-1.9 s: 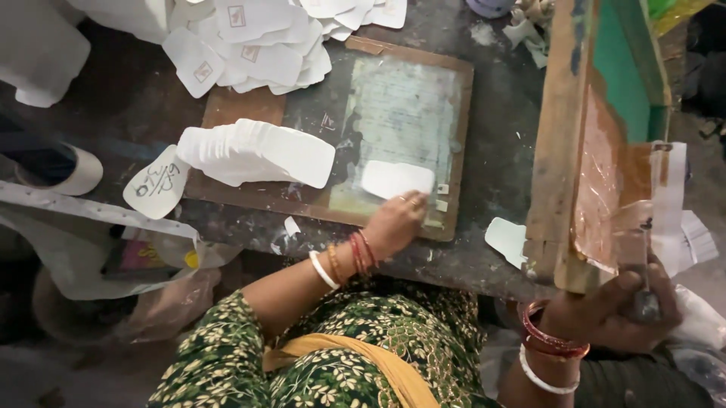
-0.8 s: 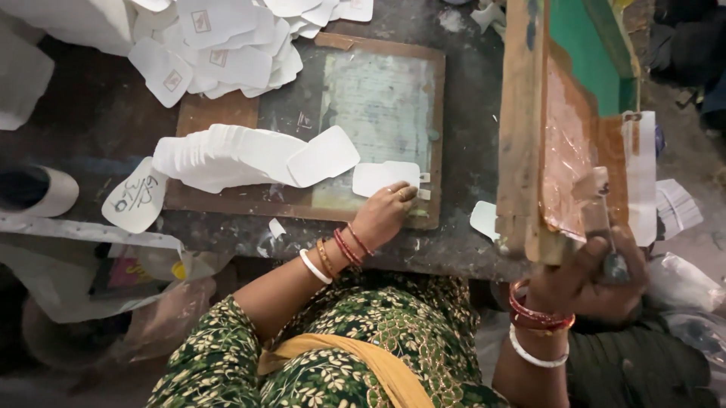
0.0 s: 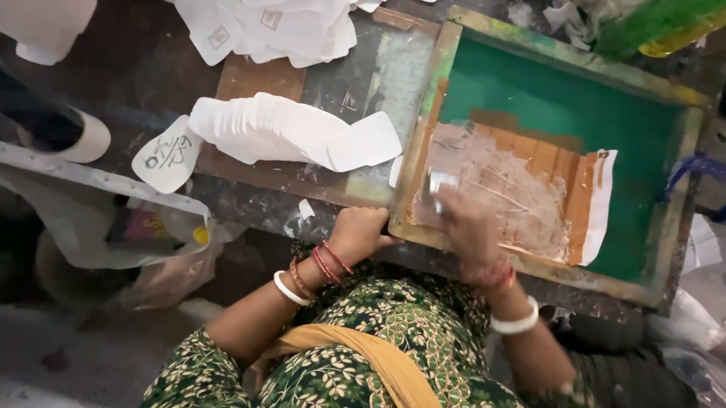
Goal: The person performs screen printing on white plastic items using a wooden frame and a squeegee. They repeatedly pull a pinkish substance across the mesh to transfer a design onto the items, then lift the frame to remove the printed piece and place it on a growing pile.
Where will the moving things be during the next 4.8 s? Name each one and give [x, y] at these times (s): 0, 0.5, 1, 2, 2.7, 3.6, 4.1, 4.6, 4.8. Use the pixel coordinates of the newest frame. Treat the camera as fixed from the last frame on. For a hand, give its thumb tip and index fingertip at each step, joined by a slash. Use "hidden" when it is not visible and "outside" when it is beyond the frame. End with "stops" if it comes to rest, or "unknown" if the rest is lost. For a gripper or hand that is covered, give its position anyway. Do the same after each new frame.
wooden screen printing frame with green mesh: [547, 162] [589, 159] [617, 143] [616, 150] [535, 171] [561, 143] [597, 125] [633, 137] [637, 145]
small ink-covered squeegee: [442, 187] [536, 245] [603, 246] [592, 244] [442, 165] [504, 218] [580, 230] [644, 233] [656, 243]
white plastic piece: [395, 172] [430, 193] [330, 21] hidden hidden hidden hidden hidden hidden
white plastic piece: [364, 142] [364, 142] [364, 142] [364, 142] [364, 142] [414, 182] hidden hidden hidden
white plastic piece: hidden hidden hidden [313, 142] [313, 142] [313, 142] [313, 142] [422, 154] [423, 172]
left hand: [401, 242]/[378, 228] [435, 193]/[427, 178] [343, 81]/[327, 76] [441, 237]/[446, 230] [401, 244]/[375, 229] [409, 171]/[398, 153] [328, 108]/[314, 88] [437, 193]/[445, 181] [434, 211]/[443, 204]
right hand: [433, 210]/[434, 192] [553, 261]/[564, 257] [614, 272]/[626, 266] [605, 257]/[615, 257] [443, 175]/[453, 179] [521, 235]/[529, 230] [593, 257]/[601, 254] [646, 266]/[663, 267] [659, 279]/[671, 277]

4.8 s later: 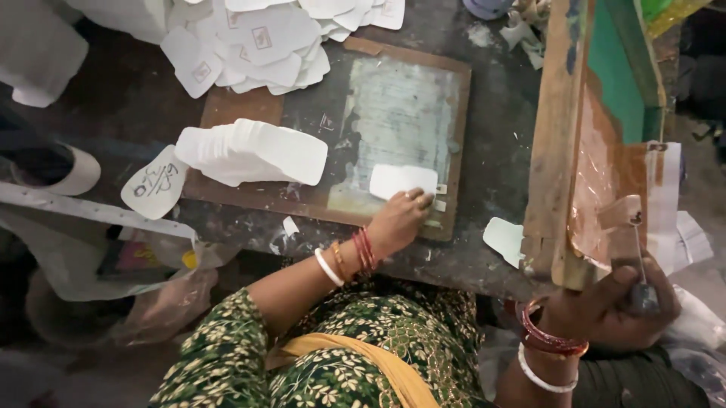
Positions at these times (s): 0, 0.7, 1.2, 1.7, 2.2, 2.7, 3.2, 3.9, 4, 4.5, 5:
wooden screen printing frame with green mesh: [599, 142] [511, 157] [516, 166] [534, 145] [562, 134] [578, 130] [598, 140] [561, 138] [529, 148] [517, 159] [556, 146]
small ink-covered squeegee: [626, 236] [420, 186] [416, 219] [491, 223] [563, 228] [608, 220] [633, 227] [523, 225] [449, 217] [419, 192] [535, 237]
white plastic piece: [404, 181] [370, 180] [370, 180] [400, 191] hidden hidden hidden hidden hidden hidden hidden
white plastic piece: [292, 154] [292, 154] [292, 154] [292, 154] [292, 154] [299, 158] [403, 166] [392, 188] [392, 188] [392, 188] [400, 193]
left hand: [419, 219]/[428, 211] [392, 242]/[366, 240] [384, 249]/[360, 234] [388, 178]/[369, 164] [302, 127]/[288, 110] [333, 182]/[338, 159] [418, 202]/[428, 189] [419, 243]/[425, 240] [399, 230]/[398, 236] [385, 249]/[358, 235] [397, 190]/[397, 178]
right hand: [631, 271]/[645, 268] [428, 210]/[428, 199] [420, 243]/[408, 227] [509, 239]/[518, 233] [575, 248]/[589, 245] [612, 259]/[626, 255] [642, 262]/[656, 261] [542, 236]/[545, 232] [465, 231]/[471, 220] [422, 211]/[410, 196] [545, 252]/[557, 245]

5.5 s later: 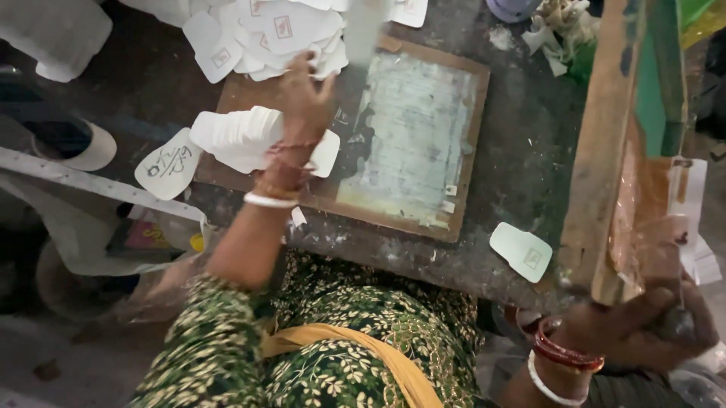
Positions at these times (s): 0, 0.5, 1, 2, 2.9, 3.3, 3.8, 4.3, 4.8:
wooden screen printing frame with green mesh: [630, 153] [647, 158] [640, 161] [527, 167] [571, 146] [597, 131] [617, 143] [617, 148] [530, 171]
small ink-covered squeegee: [661, 261] [682, 270] [669, 259] [437, 154] [538, 230] [583, 237] [624, 235] [608, 240] [434, 157]
white plastic piece: [315, 151] [406, 170] [415, 184] [387, 176] [423, 191] hidden hidden hidden hidden
white plastic piece: hidden [313, 145] [313, 145] [313, 145] [313, 145] [313, 145] [419, 163] [418, 180] [387, 178]
left hand: [332, 72]/[315, 56] [418, 210]/[430, 199] [432, 217]/[440, 215] [398, 246]/[370, 229] [403, 171]/[398, 161] [325, 132]/[312, 104] [436, 200]/[443, 191] [434, 224]/[440, 222] [391, 248]/[369, 235]
right hand: [668, 292]/[683, 292] [685, 305]/[695, 309] [677, 296]/[688, 293] [442, 162]/[447, 161] [556, 251]/[569, 245] [598, 263]/[609, 263] [629, 273]/[646, 267] [617, 263]/[625, 264] [438, 165]/[435, 155]

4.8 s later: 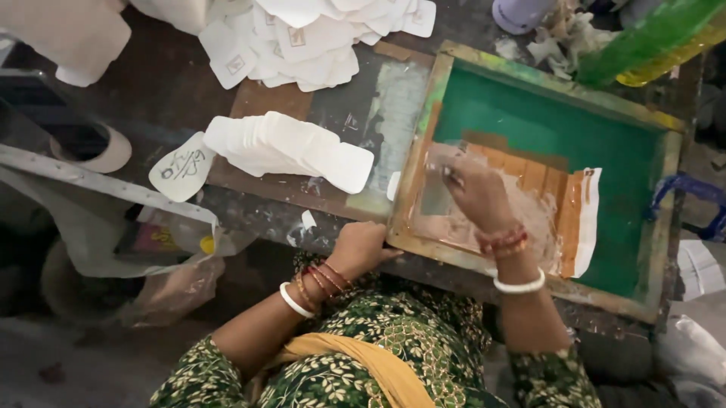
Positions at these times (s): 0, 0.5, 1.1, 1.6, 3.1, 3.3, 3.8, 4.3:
wooden screen printing frame with green mesh: [539, 181] [541, 175] [588, 165] [609, 154] [541, 186] [539, 183] [569, 157] [597, 149]
small ink-covered squeegee: [442, 168] [448, 229] [555, 244] [615, 248] [445, 167] [435, 224] [530, 237] [585, 244]
white plastic piece: [394, 186] [394, 186] [407, 91] hidden hidden hidden hidden hidden
white plastic piece: [341, 164] [341, 164] [341, 164] [343, 165] [396, 188] [396, 188] [425, 197] [431, 210]
left hand: [399, 257]/[377, 244] [407, 262]/[385, 250] [373, 112]/[366, 107] [374, 190]/[373, 182] [400, 260]/[381, 251] [401, 257]/[378, 250] [416, 191]/[404, 182] [417, 202]/[417, 195]
right hand: [446, 175]/[443, 165] [449, 253]/[447, 237] [571, 265]/[582, 260] [623, 284]/[636, 280] [446, 191]/[440, 176] [435, 248]/[426, 229] [547, 252]/[555, 247] [599, 270]/[613, 260]

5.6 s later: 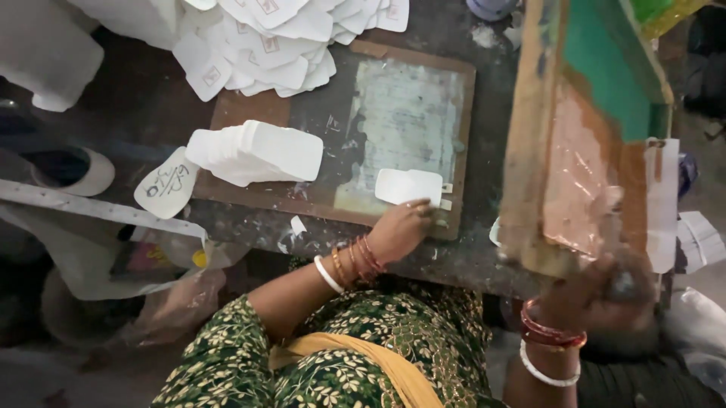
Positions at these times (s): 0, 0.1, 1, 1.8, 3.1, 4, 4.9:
wooden screen printing frame with green mesh: [590, 142] [570, 141] [516, 161] [559, 130] [597, 134] [598, 133] [584, 130]
small ink-covered squeegee: [601, 232] [548, 226] [417, 190] [559, 232] [629, 224] [627, 219] [599, 212]
white plastic piece: [408, 187] [408, 190] [408, 190] [402, 162] hidden hidden hidden
white plastic piece: [287, 151] [287, 151] [287, 151] [287, 151] [402, 184] [404, 180] [400, 190]
left hand: [425, 229]/[438, 224] [432, 249]/[436, 241] [393, 249]/[365, 234] [376, 144]/[369, 142] [420, 216]/[430, 214] [425, 210]/[432, 208] [425, 226]/[430, 223]
right hand: [618, 257]/[634, 253] [552, 245]/[566, 235] [424, 213]/[413, 199] [567, 246]/[581, 242] [636, 259]/[653, 254] [634, 248]/[650, 251] [614, 243]/[629, 240]

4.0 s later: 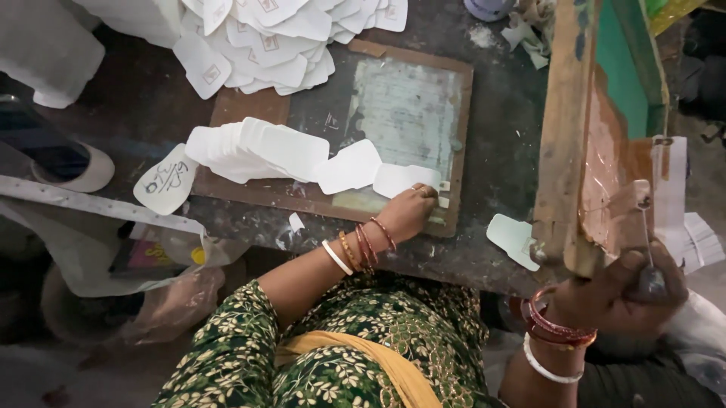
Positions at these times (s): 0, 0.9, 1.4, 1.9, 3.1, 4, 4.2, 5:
wooden screen printing frame with green mesh: [604, 136] [589, 132] [594, 134] [610, 143] [510, 161] [534, 140] [557, 141] [589, 139]
small ink-covered squeegee: [632, 221] [604, 214] [615, 219] [634, 225] [419, 154] [493, 226] [535, 232] [611, 230]
white plastic piece: [406, 181] [402, 191] [405, 168] [406, 181] [373, 182] [407, 193] [372, 118] hidden
white plastic piece: [348, 167] [348, 167] [348, 167] [348, 167] [348, 167] [348, 167] [348, 167] [401, 186]
left hand: [427, 211]/[435, 209] [427, 227]/[433, 223] [424, 196]/[435, 186] [423, 214]/[435, 203] [390, 250]/[364, 236] [389, 178]/[383, 155] [342, 113]/[338, 114] [421, 216]/[429, 208]
right hand: [639, 249]/[654, 253] [618, 244]/[633, 241] [618, 250]/[640, 252] [644, 261]/[656, 261] [420, 164]/[422, 159] [508, 244]/[516, 240] [549, 250]/[560, 251] [620, 267]/[634, 266]

